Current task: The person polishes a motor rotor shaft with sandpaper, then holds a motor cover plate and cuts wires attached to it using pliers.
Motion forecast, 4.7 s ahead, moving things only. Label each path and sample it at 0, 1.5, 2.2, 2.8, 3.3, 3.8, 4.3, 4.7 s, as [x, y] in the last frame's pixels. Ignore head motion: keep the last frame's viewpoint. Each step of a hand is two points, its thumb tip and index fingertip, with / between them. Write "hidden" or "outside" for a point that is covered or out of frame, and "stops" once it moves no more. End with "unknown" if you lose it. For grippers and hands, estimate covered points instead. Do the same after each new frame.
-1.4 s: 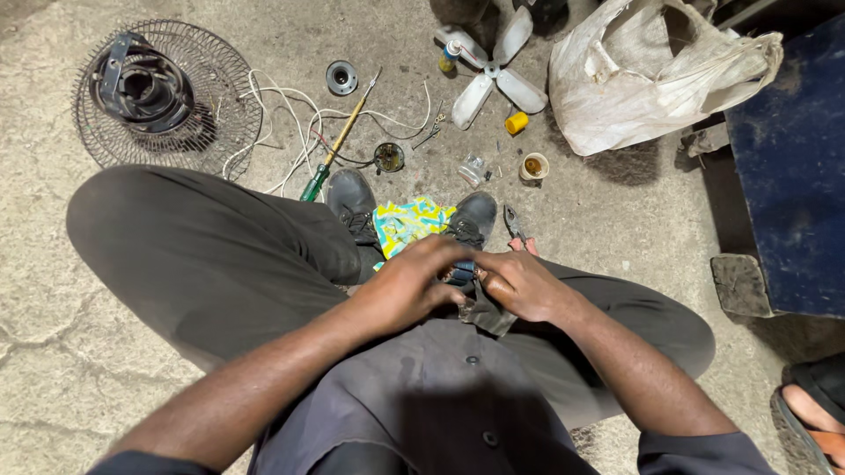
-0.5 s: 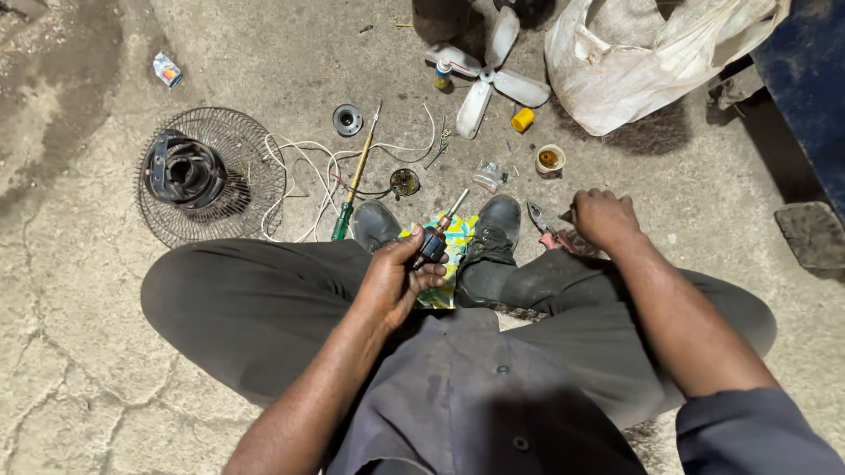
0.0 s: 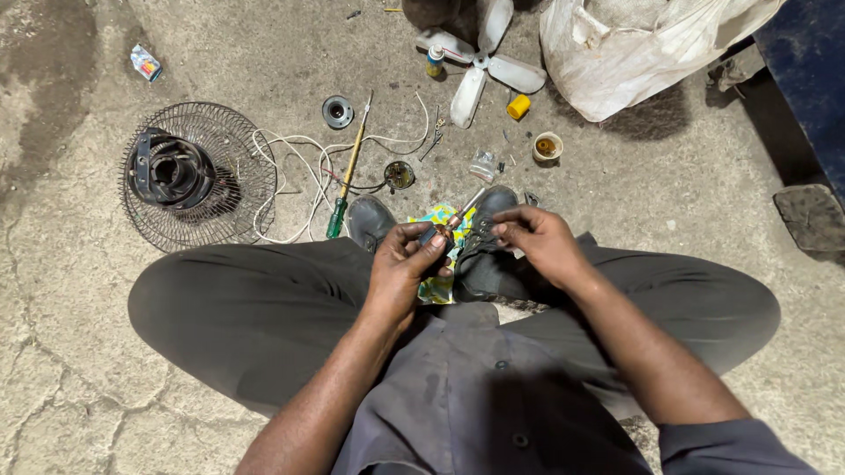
motor rotor with steel shaft: [438, 235] [459, 259] [454, 255] [451, 256] [445, 253] [453, 259] [454, 258] [448, 261]
left hand: [439, 239]/[432, 227] [449, 245]/[456, 259] [451, 251]/[443, 253] [448, 251]/[440, 243] [456, 268]/[433, 237] [472, 275]/[445, 248] [465, 269]/[444, 240] [466, 275]/[438, 235]

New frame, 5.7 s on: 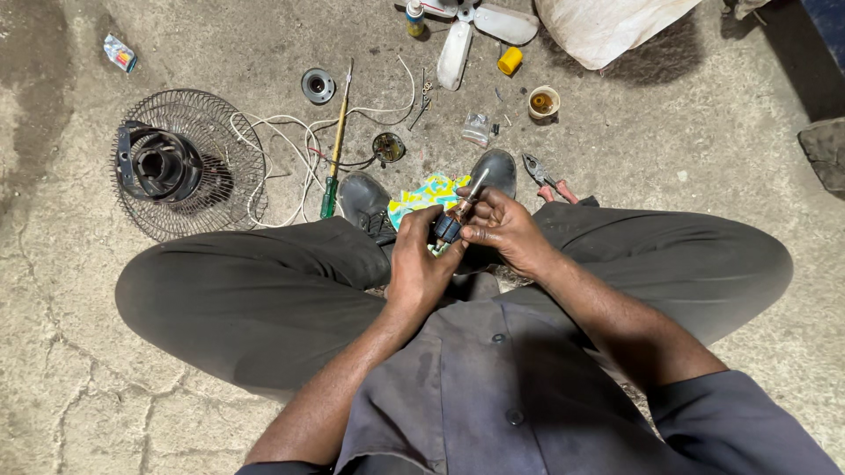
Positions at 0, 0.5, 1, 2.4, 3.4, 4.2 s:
motor rotor with steel shaft: [448, 227] [444, 224] [429, 221] [433, 216] [444, 199] [450, 227]
dark gray sandpaper piece: hidden hidden hidden hidden outside [467, 200]
left hand: [462, 242]/[438, 207] [459, 237]/[433, 205] [444, 232]/[416, 211] [446, 228]/[424, 207] [463, 210]/[433, 190] [449, 209]/[449, 203]
right hand: [464, 231]/[459, 195] [459, 229]/[455, 192] [449, 224]/[445, 199] [614, 202]/[636, 180] [824, 170]/[803, 143] [488, 192]/[487, 183]

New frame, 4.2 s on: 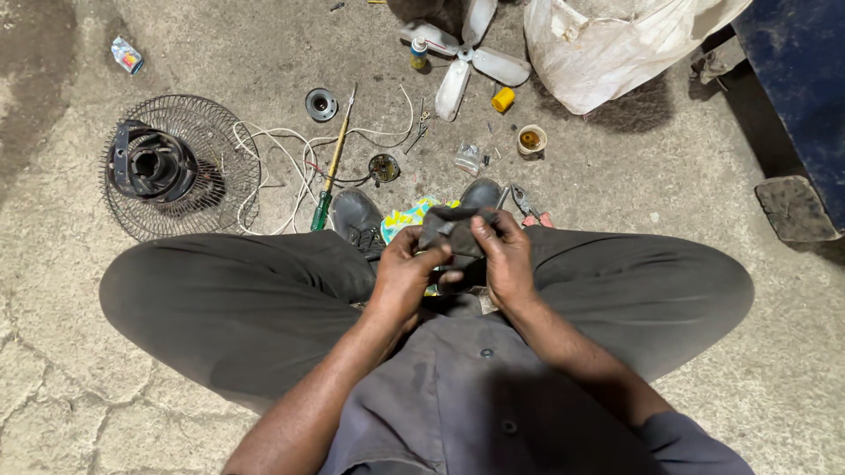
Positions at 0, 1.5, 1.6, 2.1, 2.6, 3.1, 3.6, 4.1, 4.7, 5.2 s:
motor rotor with steel shaft: [437, 253] hidden hidden hidden [483, 263] [484, 254] [483, 252] [483, 255] [487, 255] [497, 242]
dark gray sandpaper piece: [456, 230] [432, 249] [436, 255] [442, 278] [423, 269] [434, 269] [445, 261] [453, 232] [467, 206] [468, 217]
left hand: [438, 236]/[438, 230] [440, 255]/[414, 230] [434, 254]/[419, 239] [442, 262]/[429, 259] [425, 248]/[422, 230] [435, 248]/[434, 240] [444, 242]/[437, 231] [455, 237]/[446, 224] [465, 223]/[459, 209] [470, 228]/[463, 214]
right hand: [475, 223]/[475, 215] [443, 250]/[447, 249] [448, 244]/[449, 246] [448, 250]/[449, 240] [489, 269]/[470, 240] [466, 272]/[473, 239] [464, 271]/[481, 228] [464, 273]/[481, 230] [472, 269]/[487, 235] [474, 260]/[495, 223]

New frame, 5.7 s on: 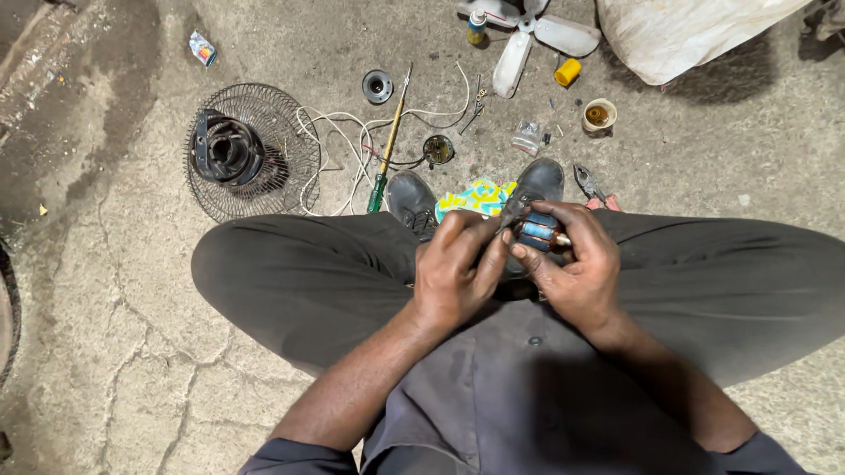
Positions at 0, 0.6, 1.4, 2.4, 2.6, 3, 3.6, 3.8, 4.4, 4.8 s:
motor rotor with steel shaft: [537, 231] [536, 231] [539, 233] [544, 222] [534, 231] [531, 239] [521, 252] [523, 248] [552, 206] [559, 199]
dark gray sandpaper piece: [511, 214] [520, 142] [511, 167] [479, 238] [492, 207] [467, 191] [471, 142] [453, 152] [409, 175] [416, 190]
left hand: [508, 222]/[502, 205] [522, 175]/[512, 158] [505, 198]/[494, 175] [486, 246]/[475, 222] [502, 221]/[493, 195] [478, 204]/[469, 180] [480, 158]/[470, 149] [493, 219]/[486, 204] [418, 175]/[403, 163] [420, 184]/[406, 173]
right hand: [511, 247]/[535, 205] [510, 246]/[533, 203] [507, 250]/[540, 205] [517, 238]/[546, 197] [509, 246]/[537, 203] [502, 255]/[533, 210] [494, 268]/[518, 227] [499, 260]/[522, 224] [531, 225]/[556, 186] [537, 214]/[566, 179]

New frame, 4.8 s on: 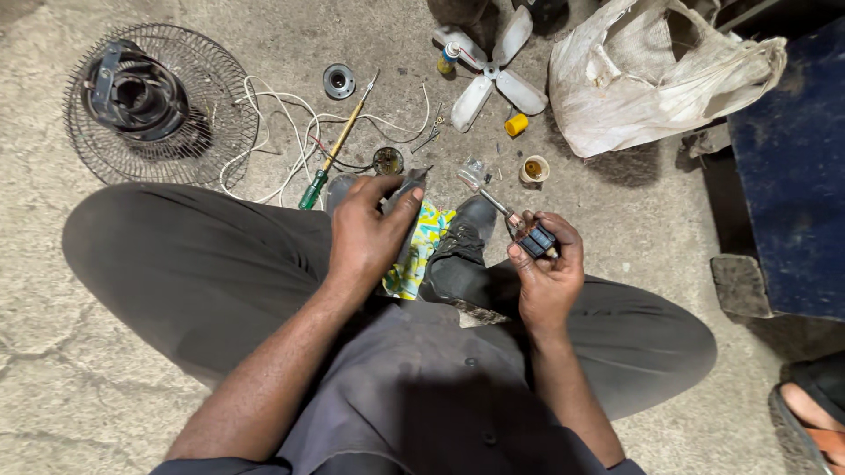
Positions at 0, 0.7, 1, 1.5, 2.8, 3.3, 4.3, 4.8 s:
motor rotor with steel shaft: [533, 239] [527, 240] [534, 235] [534, 234] [560, 229] [573, 225] [572, 225] [666, 221]
dark gray sandpaper piece: [408, 198] [520, 193] [484, 243] [499, 242] [454, 241] [442, 239] [439, 236] [472, 221]
left hand: [418, 193]/[400, 179] [516, 207]/[511, 191] [480, 260]/[482, 239] [492, 262]/[494, 241] [460, 256]/[454, 241] [454, 245]/[441, 230] [452, 243]/[437, 229] [484, 213]/[471, 204]
right hand: [510, 247]/[542, 223] [507, 249]/[534, 223] [516, 243]/[538, 219] [525, 238]/[540, 216] [558, 234]/[564, 217] [551, 233]/[583, 212] [553, 233]/[580, 214] [647, 229]/[676, 210]

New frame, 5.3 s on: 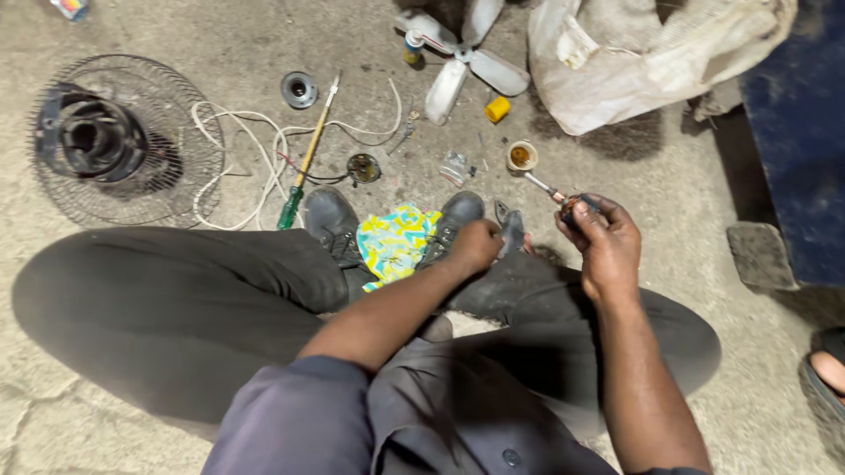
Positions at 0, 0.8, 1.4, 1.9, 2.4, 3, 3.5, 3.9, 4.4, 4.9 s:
motor rotor with steel shaft: [576, 208] [354, 106] stops
dark gray sandpaper piece: [511, 235] [491, 238] [491, 238] [491, 238] hidden hidden hidden hidden hidden hidden
round motor cover plate with wires: [363, 168] [363, 168] [363, 168] [369, 169] [430, 228] [412, 270] stops
left hand: [508, 232]/[498, 228] [364, 119]/[354, 121] [359, 115]/[345, 112] [365, 163]/[358, 160] [412, 218]/[416, 215] [401, 265]/[404, 245] stops
right hand: [579, 206]/[582, 198] [425, 266]/[423, 256] [418, 271]/[424, 267] [425, 256]/[419, 240] [433, 228]/[434, 202] [418, 263]/[411, 247] [422, 249]/[414, 243] stops

